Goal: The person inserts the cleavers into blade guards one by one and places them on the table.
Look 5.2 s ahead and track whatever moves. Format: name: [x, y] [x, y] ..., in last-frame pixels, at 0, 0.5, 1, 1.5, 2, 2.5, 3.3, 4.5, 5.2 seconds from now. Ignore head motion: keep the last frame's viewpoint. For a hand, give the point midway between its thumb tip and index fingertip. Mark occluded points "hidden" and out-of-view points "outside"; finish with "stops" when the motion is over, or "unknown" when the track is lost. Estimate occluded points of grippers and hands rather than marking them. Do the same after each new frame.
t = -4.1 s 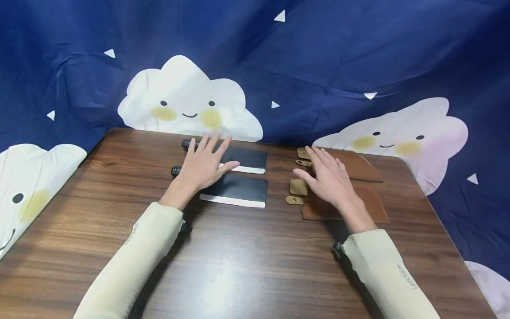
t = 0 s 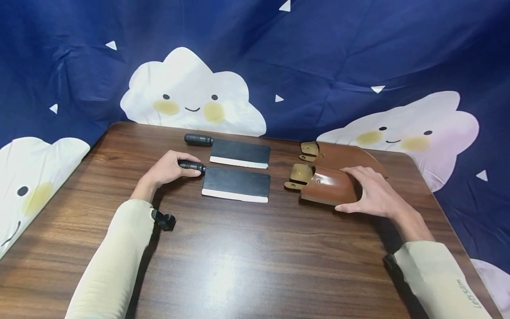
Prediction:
black-handled cleaver: [229, 182] [230, 177] [236, 169] [240, 170] [242, 169] [244, 170] [245, 169] [246, 167] [249, 166]
brown leather blade guard: [332, 188] [331, 187] [328, 184] [327, 183] [322, 182] [321, 182] [317, 181] [312, 180] [306, 178]
left hand: [207, 169] [206, 164] [210, 157] [214, 157] [217, 156] [218, 155] [219, 154] [221, 151] [227, 150]
right hand: [344, 188] [342, 188] [339, 186] [337, 185] [334, 183] [331, 182] [327, 182] [320, 180] [315, 178]

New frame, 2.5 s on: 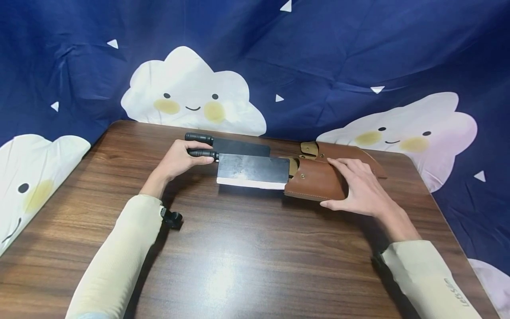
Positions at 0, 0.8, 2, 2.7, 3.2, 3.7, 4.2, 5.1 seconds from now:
brown leather blade guard: [320, 181] [317, 179] [311, 178] [305, 177] [302, 176] [298, 175] [294, 174] [289, 175]
left hand: [219, 154] [219, 153] [221, 150] [228, 149] [230, 150] [233, 150] [238, 151] [243, 153]
right hand: [331, 181] [327, 181] [320, 180] [314, 178] [311, 178] [307, 176] [302, 176] [297, 178]

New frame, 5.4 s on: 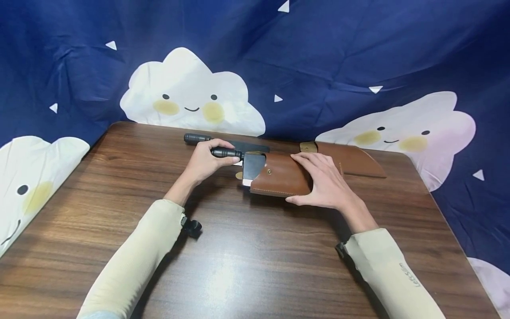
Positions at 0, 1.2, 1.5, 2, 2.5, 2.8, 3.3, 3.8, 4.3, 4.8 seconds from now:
brown leather blade guard: [288, 175] [283, 176] [282, 175] [281, 174] [277, 176] [276, 176] [276, 176] [274, 178] [273, 182] [273, 188]
left hand: [243, 154] [243, 153] [245, 153] [246, 153] [250, 155] [251, 155] [253, 155] [253, 158] [251, 161] [252, 168]
right hand: [296, 178] [290, 177] [289, 176] [288, 176] [284, 177] [283, 177] [283, 178] [280, 180] [278, 181] [277, 188]

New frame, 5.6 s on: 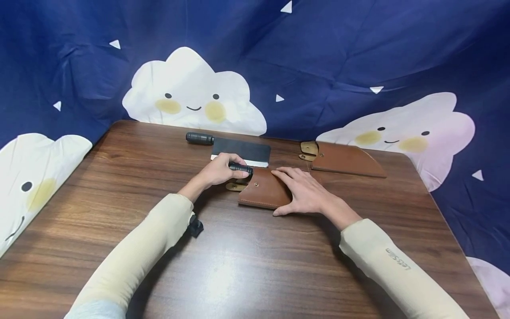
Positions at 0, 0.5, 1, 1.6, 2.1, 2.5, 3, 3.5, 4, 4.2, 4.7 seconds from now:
brown leather blade guard: [342, 159] [342, 159] [342, 159] [342, 159] [342, 159] [342, 159] [342, 159] [342, 159] [342, 159] [326, 149] [326, 148]
left hand: [253, 171] [252, 172] [252, 172] [248, 162] [236, 151] [223, 135] [210, 130] [212, 134] [214, 140] stops
right hand: [278, 191] [278, 191] [278, 191] [287, 177] [313, 161] [331, 158] [339, 157] stops

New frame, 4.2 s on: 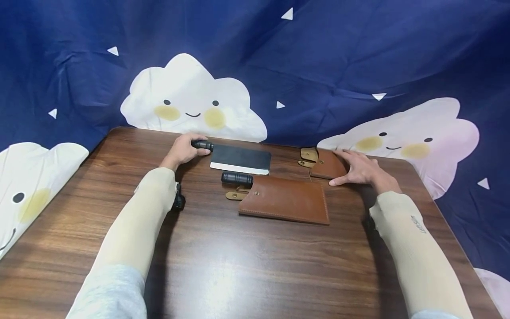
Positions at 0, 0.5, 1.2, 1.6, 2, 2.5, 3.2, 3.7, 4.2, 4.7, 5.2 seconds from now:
black-handled cleaver: [234, 159] [235, 159] [233, 158] [234, 158] [234, 156] [242, 148] [248, 150] [251, 154] [253, 157] stops
left hand: [214, 146] [213, 148] [213, 149] [212, 147] [212, 145] [218, 139] [225, 138] [226, 140] [229, 140] stops
right hand: [337, 166] [338, 166] [340, 165] [339, 163] [338, 163] [335, 164] [328, 166] [322, 165] stops

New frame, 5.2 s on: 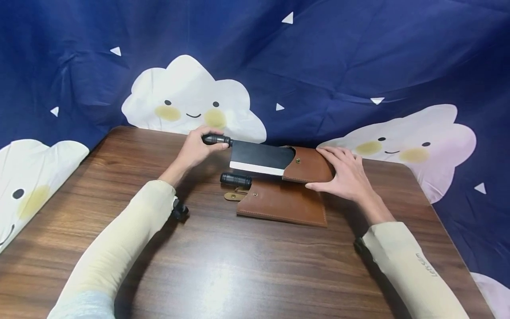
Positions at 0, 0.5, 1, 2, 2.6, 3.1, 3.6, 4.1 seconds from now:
brown leather blade guard: [313, 166] [309, 164] [308, 165] [301, 165] [297, 164] [294, 163] stops
left hand: [231, 140] [238, 140] [239, 140] [245, 143] [251, 143] stops
right hand: [318, 167] [315, 166] [313, 166] [306, 165] [303, 165] [299, 164] stops

